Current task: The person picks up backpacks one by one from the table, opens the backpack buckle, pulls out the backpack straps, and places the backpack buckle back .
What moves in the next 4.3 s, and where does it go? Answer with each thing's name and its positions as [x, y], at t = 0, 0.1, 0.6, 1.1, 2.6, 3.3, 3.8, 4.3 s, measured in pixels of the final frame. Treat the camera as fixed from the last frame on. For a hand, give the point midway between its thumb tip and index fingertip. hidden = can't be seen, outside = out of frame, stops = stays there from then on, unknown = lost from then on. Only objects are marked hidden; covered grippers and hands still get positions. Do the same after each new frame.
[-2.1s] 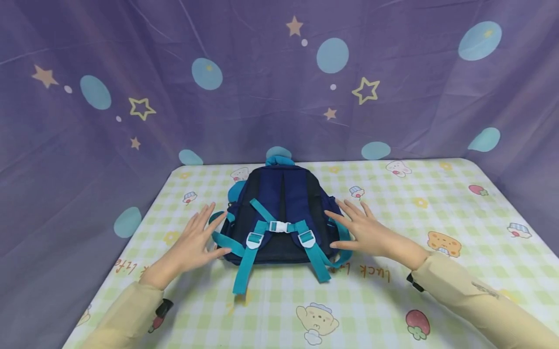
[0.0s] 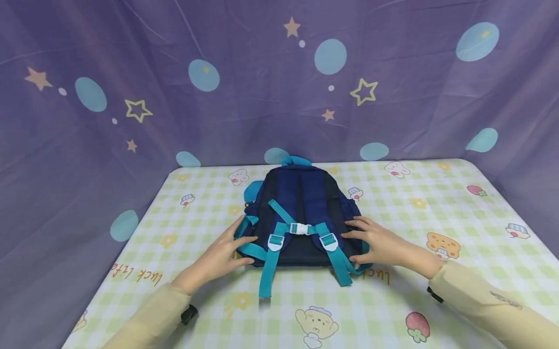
navy backpack with teal straps: [300, 214] [302, 214] [314, 214] [321, 214] stops
white pronged buckle: [295, 229] [298, 228] [310, 228] [317, 230] [318, 229] [319, 229] [319, 230] [318, 225]
teal chest strap: [284, 213] [287, 213] [298, 214] [304, 214] [301, 210] [299, 208] stops
left hand: [249, 250] [252, 250] [263, 250] [271, 251] [305, 226] [314, 229] [315, 231] [315, 227]
right hand: [339, 249] [342, 249] [355, 249] [362, 251] [338, 228] [324, 229] stops

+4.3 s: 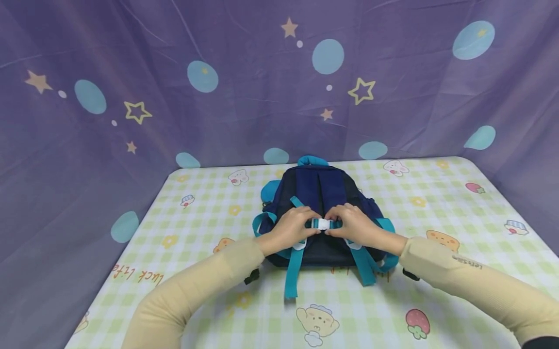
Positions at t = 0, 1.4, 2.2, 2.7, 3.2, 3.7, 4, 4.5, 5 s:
teal chest strap: [299, 204] [298, 204] [299, 205] [301, 203] [304, 204] [306, 204] [308, 204] [316, 207] [318, 219]
right hand: [319, 228] [323, 229] [332, 230] [329, 230] [321, 220] [312, 218] [310, 218] [312, 220] [315, 220]

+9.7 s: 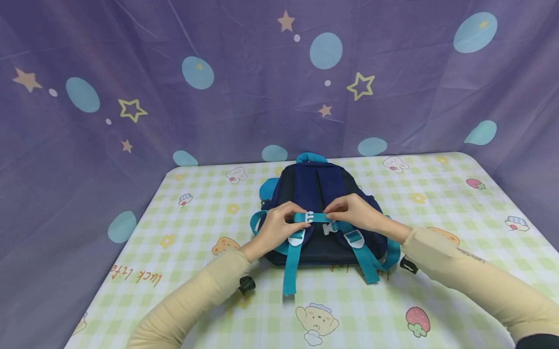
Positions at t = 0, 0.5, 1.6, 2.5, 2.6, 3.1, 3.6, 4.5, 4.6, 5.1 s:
teal chest strap: [318, 218] [318, 218] [304, 218] [302, 218] [301, 218] [302, 218] [301, 218] [308, 220] stops

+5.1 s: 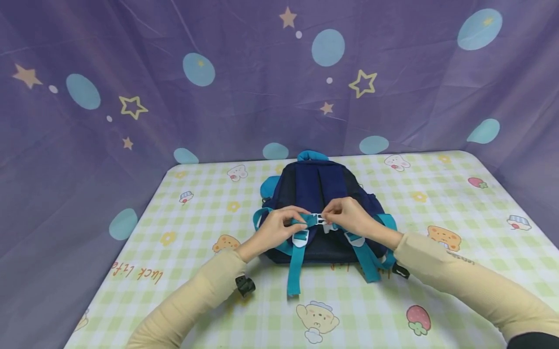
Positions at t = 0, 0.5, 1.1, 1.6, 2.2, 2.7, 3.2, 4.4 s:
teal chest strap: [309, 220] [309, 220] [307, 219] [310, 218] [311, 222] [312, 223] [316, 223] [319, 227]

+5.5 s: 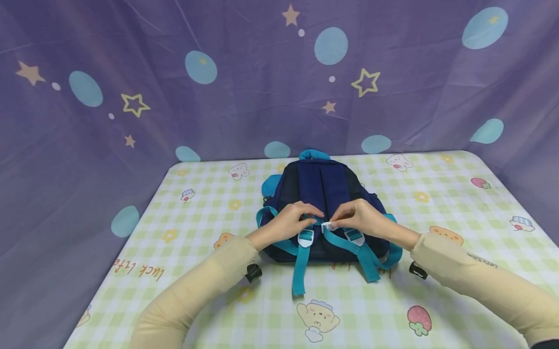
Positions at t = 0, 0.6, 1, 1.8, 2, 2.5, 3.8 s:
white pronged buckle: [328, 226] [328, 231] [330, 236] stops
teal chest strap: [326, 233] [330, 238] [327, 234] [316, 224] [315, 223] [310, 220] [312, 219]
left hand: [314, 219] [316, 227] [313, 226] [298, 214] [296, 213] [290, 210] [296, 213]
right hand: [325, 226] [326, 230] [329, 235] stops

